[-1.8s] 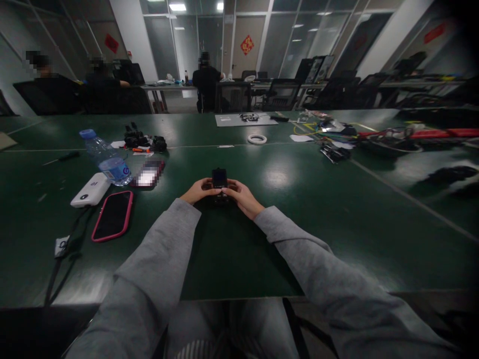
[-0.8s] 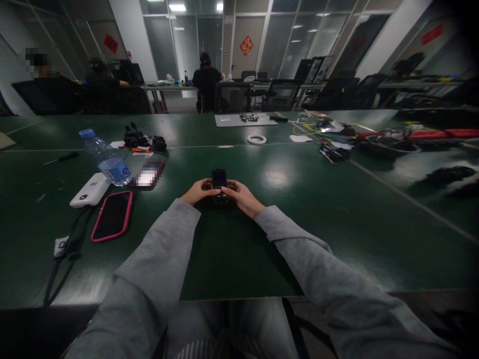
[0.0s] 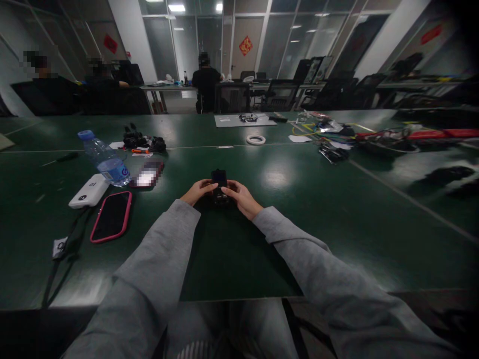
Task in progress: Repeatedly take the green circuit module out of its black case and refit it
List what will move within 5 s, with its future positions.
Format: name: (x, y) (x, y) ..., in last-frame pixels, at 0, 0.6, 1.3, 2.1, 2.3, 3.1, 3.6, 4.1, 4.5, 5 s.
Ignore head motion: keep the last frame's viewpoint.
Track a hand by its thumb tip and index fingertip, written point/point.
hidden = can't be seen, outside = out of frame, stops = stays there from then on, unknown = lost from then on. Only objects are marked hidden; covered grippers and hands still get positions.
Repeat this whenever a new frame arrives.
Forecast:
left hand: (217, 185)/(217, 182) (218, 186)/(217, 181) (218, 187)/(217, 180) (219, 193)/(214, 181) (219, 194)/(214, 181) (220, 195)/(213, 183) (220, 194)/(213, 183) (218, 191)/(211, 181) (219, 190)/(211, 181) (218, 186)/(212, 181)

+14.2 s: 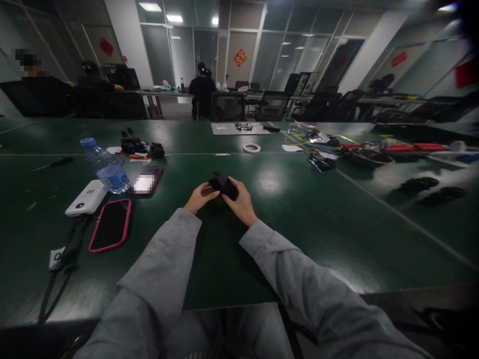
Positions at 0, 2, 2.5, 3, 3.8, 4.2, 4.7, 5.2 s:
red smartphone with lit screen: (147, 182) hidden hidden (174, 180) (176, 182) stops
right hand: (225, 195)/(229, 178) (226, 197)/(222, 187) (195, 200)/(190, 187) (185, 176)/(173, 180) (188, 177)/(177, 177) stops

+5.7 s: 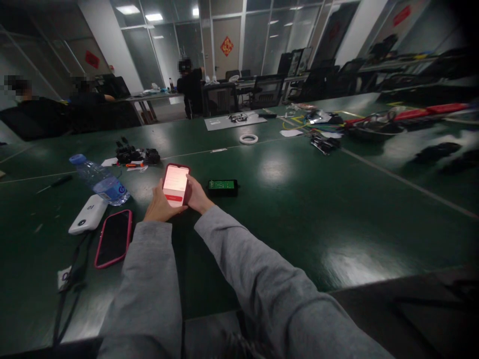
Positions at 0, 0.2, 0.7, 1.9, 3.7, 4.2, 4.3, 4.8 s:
red smartphone with lit screen: (175, 185) (177, 185) (177, 185) (177, 185) (167, 191) (160, 192) (158, 192) (150, 192)
right hand: (186, 176)/(174, 176) (184, 180)/(176, 179) (187, 176)/(177, 176) (180, 183)/(178, 179) (177, 197)/(178, 189) (237, 202)/(230, 190) (241, 196)/(237, 183) (230, 195)/(233, 175)

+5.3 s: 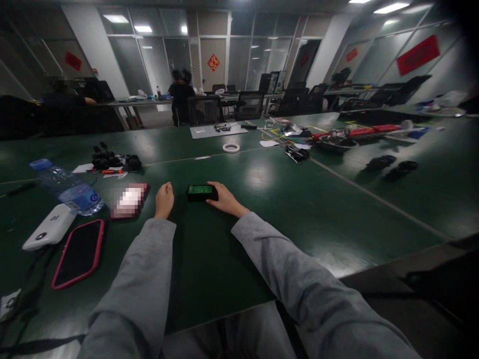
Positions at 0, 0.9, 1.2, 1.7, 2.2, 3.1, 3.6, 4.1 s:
black case with green circuit module: (202, 191) (202, 192) (209, 185) (202, 184) stops
left hand: (171, 185)/(172, 183) (155, 188)/(155, 185) (195, 183)/(186, 179) (199, 184)/(196, 182) (197, 183)/(191, 178) (199, 185)/(193, 176) (200, 186)/(195, 178) (203, 190)/(196, 178)
right hand: (208, 201)/(207, 183) (208, 201)/(210, 186) (212, 195)/(214, 181) (206, 195)/(210, 181) (208, 186)/(209, 183) (209, 187)/(207, 183) (206, 191)/(206, 182) (206, 192)/(206, 182)

